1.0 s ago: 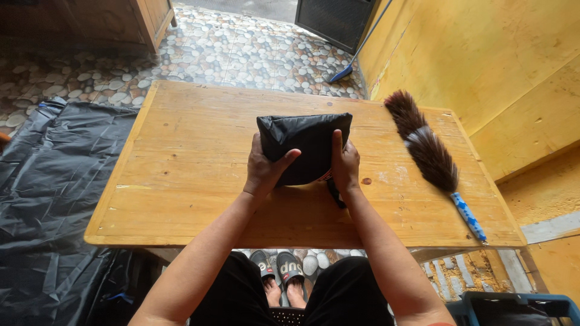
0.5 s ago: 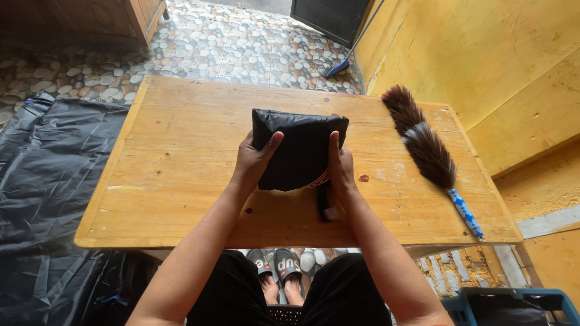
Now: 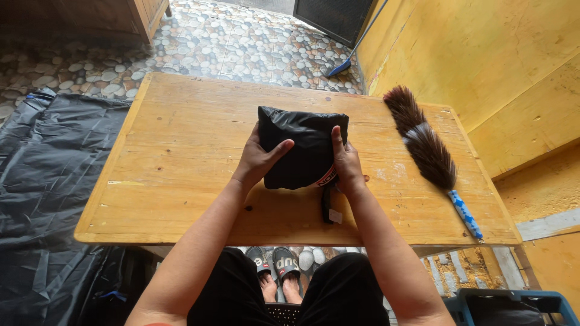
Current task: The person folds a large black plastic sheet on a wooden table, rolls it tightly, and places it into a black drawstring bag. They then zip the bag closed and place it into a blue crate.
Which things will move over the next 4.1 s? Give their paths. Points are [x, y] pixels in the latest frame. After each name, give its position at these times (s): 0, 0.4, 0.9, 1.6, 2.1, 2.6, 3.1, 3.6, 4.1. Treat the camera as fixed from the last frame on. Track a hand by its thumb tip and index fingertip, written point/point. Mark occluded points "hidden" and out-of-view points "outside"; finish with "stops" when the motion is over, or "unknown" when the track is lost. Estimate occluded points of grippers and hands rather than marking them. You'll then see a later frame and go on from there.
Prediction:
black zippered pouch: [302, 148] [299, 152] [297, 158] [300, 162] [306, 141] [314, 160] [311, 164] [322, 163] [352, 181]
left hand: [299, 141]/[283, 129] [282, 131]/[277, 127] [300, 146]/[293, 124] [300, 149]/[282, 129] [290, 143]/[253, 101] [298, 156]/[298, 131] [277, 168]/[288, 143] [294, 177]/[301, 145] [341, 187]/[323, 166]
right hand: [327, 122]/[321, 142] [324, 127]/[320, 138] [300, 144]/[308, 124] [310, 146]/[310, 129] [326, 157]/[346, 119] [344, 163]/[336, 138] [339, 187]/[332, 145] [347, 200]/[347, 150] [390, 172]/[385, 180]

